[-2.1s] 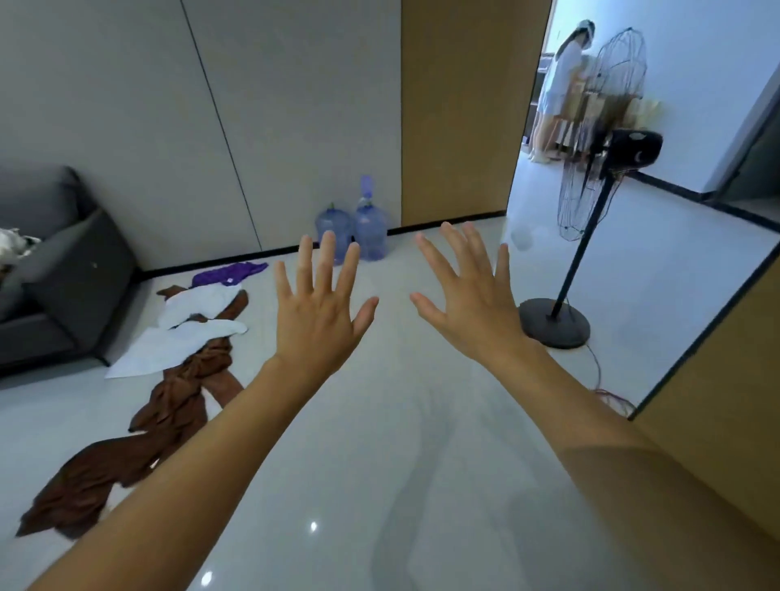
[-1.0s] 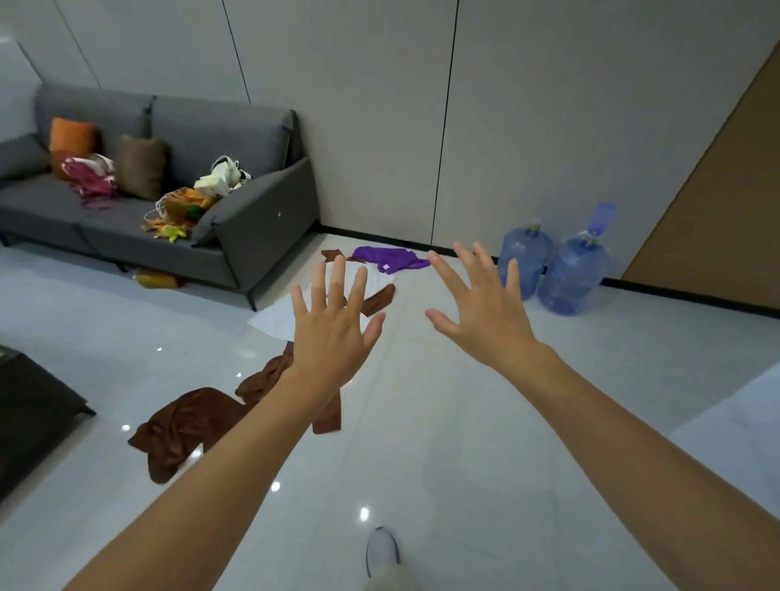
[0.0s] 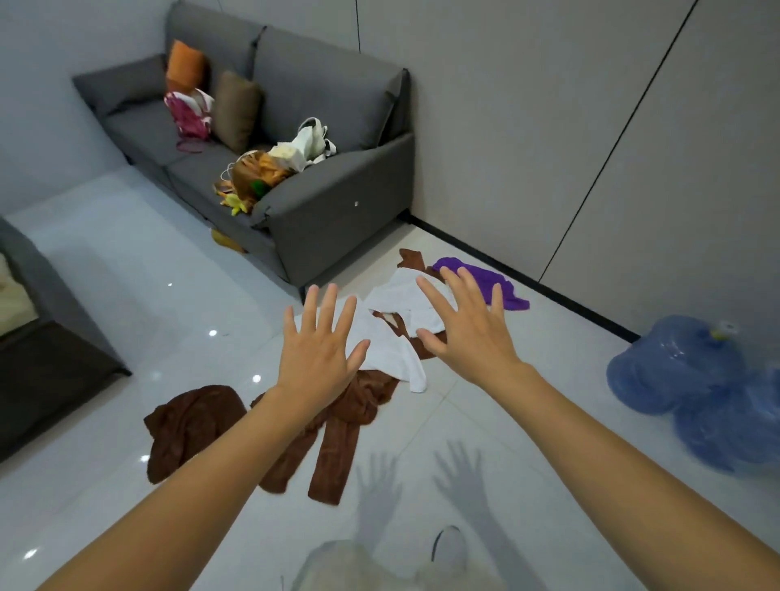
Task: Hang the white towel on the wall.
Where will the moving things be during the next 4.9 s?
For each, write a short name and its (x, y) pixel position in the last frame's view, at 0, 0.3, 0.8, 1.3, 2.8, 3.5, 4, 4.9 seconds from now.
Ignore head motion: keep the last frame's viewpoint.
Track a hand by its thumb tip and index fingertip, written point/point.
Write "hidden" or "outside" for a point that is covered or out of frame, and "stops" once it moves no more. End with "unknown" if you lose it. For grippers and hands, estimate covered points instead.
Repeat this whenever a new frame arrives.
white towel: (379, 346) (379, 346) (379, 346) (379, 346) (369, 347) (369, 345) (368, 319) (364, 313)
left hand: (368, 338)/(346, 306) (373, 273)/(347, 263) (359, 231)/(340, 223) (358, 296)/(348, 294) (353, 355)/(338, 357) (348, 351)/(338, 353) (337, 304)/(336, 297) (319, 307)/(322, 303)
right hand: (417, 327)/(424, 272) (406, 267)/(405, 225) (379, 228)/(373, 204) (376, 280)/(371, 274) (376, 329)/(375, 319) (379, 326)/(372, 322) (371, 294)/(366, 289) (378, 282)/(374, 279)

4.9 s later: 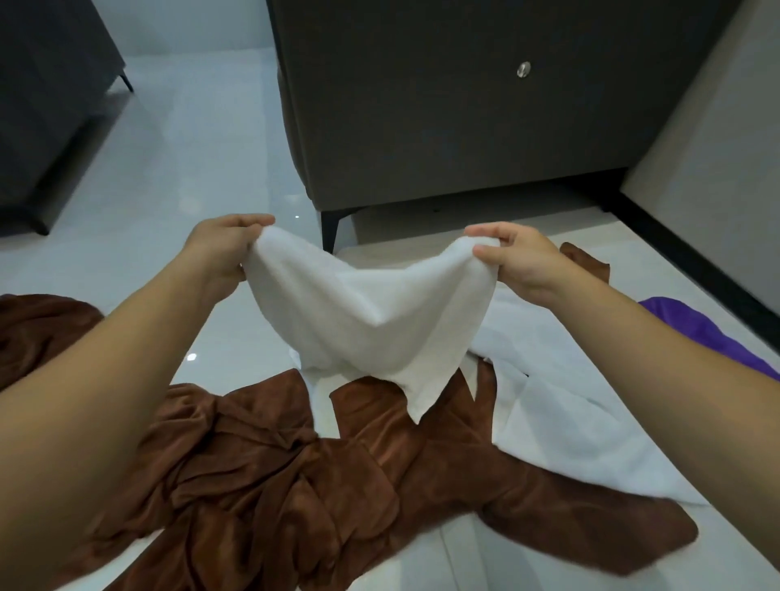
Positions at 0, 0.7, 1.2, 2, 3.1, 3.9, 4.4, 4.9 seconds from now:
white towel: (378, 314) (383, 253) (382, 255) (388, 249) hidden hidden hidden hidden
left hand: (259, 229)/(274, 220) (246, 206)/(243, 185) (226, 179)/(210, 166) (258, 186)/(254, 184) unknown
right hand: (472, 248)/(464, 232) (523, 197)/(513, 166) (527, 184)/(531, 155) (519, 168)/(515, 170) unknown

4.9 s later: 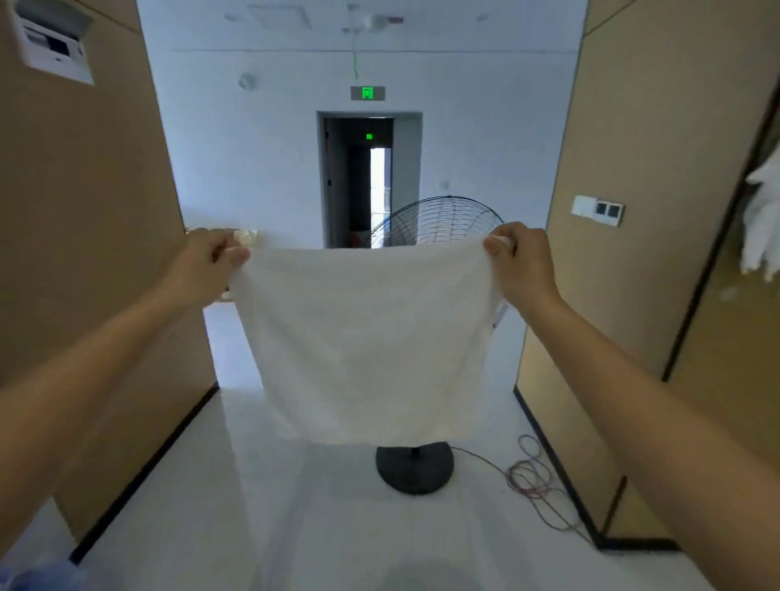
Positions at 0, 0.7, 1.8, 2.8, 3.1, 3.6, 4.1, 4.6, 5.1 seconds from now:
white towel: (369, 341) (764, 457) outside outside outside outside outside outside outside
left hand: (243, 250)/(237, 265) (612, 251)/(651, 272) outside outside outside outside outside outside outside
right hand: (488, 239)/(484, 239) outside outside outside outside outside outside outside outside

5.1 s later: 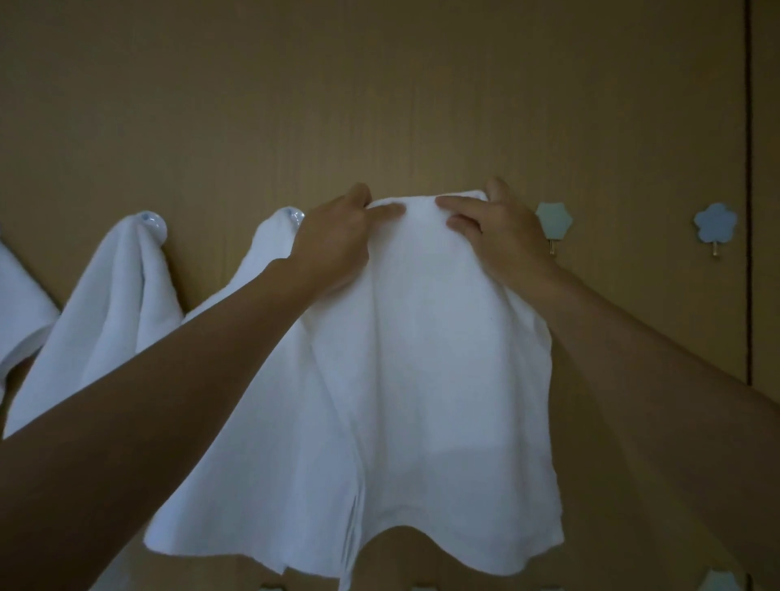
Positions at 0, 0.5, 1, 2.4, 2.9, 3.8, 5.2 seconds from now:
white towel: (439, 378) (443, 373) (433, 383) (424, 392) (436, 377) (436, 377) hidden
left hand: (381, 216)/(389, 204) (373, 211)/(397, 186) (419, 233)/(410, 248) (431, 264)/(413, 215) (431, 266)/(417, 214) (330, 477)/(305, 362) unknown
right hand: (450, 214)/(441, 194) (449, 207)/(442, 192) (444, 236)/(441, 217) (447, 248)/(447, 223) (444, 274)/(461, 230) (379, 444)/(407, 339) unknown

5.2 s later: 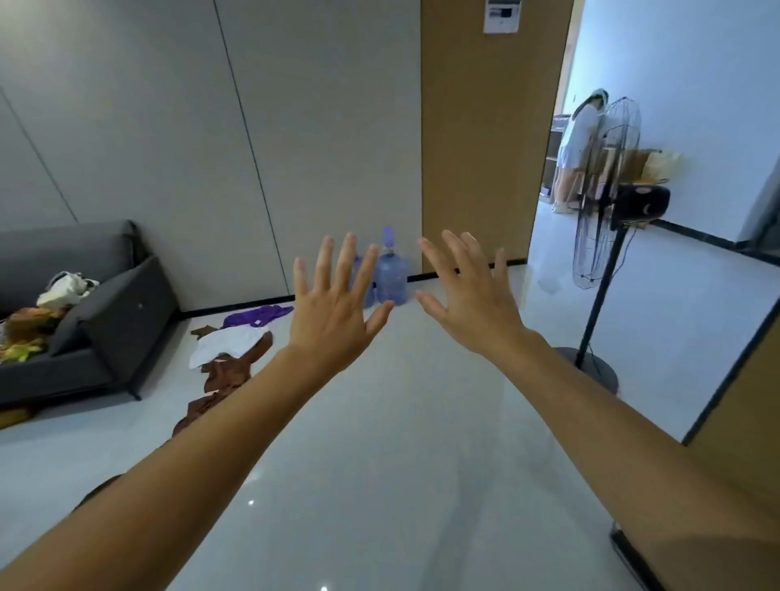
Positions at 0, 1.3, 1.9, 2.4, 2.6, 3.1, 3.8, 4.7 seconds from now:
left hand: (391, 299)/(370, 242) (267, 194)/(251, 175) (258, 195)/(243, 185) (235, 211)/(221, 204) (223, 214)/(209, 209) (219, 217)/(205, 215) (215, 261)/(203, 267) (229, 332)/(219, 333)
right hand: (419, 289)/(424, 238) (276, 192)/(272, 171) (266, 194)/(261, 178) (242, 210)/(235, 197) (234, 210)/(227, 199) (225, 218)/(218, 209) (220, 263)/(213, 257) (243, 322)/(238, 319)

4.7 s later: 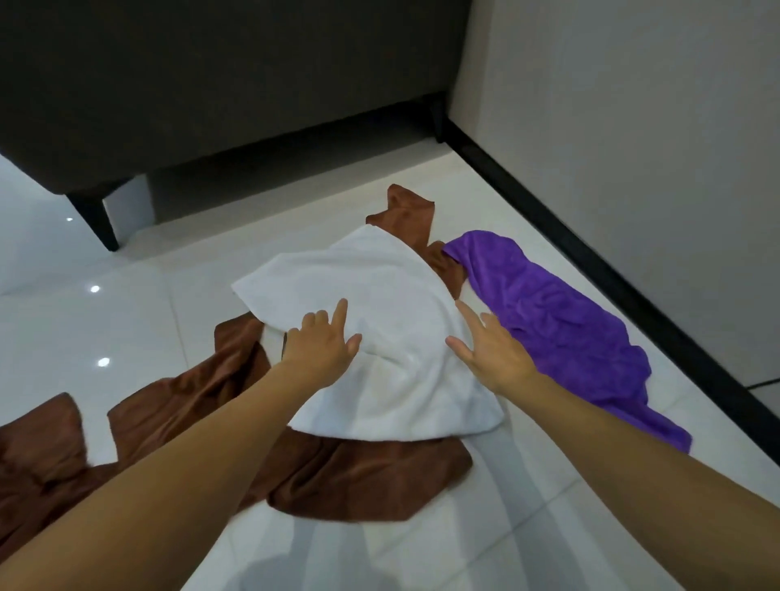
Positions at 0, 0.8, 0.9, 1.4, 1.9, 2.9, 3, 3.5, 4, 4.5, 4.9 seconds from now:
white towel: (378, 335) (373, 336) (370, 336) (387, 319) (374, 304) (377, 234) (388, 245) (369, 203) (347, 205) (365, 234) (365, 243)
left hand: (357, 332)/(339, 294) (337, 374)/(354, 340) (339, 362)/(359, 336) (328, 249)/(339, 233) (289, 220)/(310, 194) (257, 164)/(273, 134) (253, 163)/(280, 134) (177, 30)/outside (196, 96)/(189, 75) (206, 101)/(205, 91) (223, 119)/(216, 101)
right hand: (448, 336)/(461, 301) (434, 345)/(454, 319) (430, 344)/(448, 320) (431, 270)/(431, 263) (438, 265)/(425, 233) (489, 183)/(496, 102) (498, 167)/(497, 98) (544, 79)/(553, 52) (527, 152)/(524, 148) (502, 187)/(495, 188) (518, 187)/(479, 189)

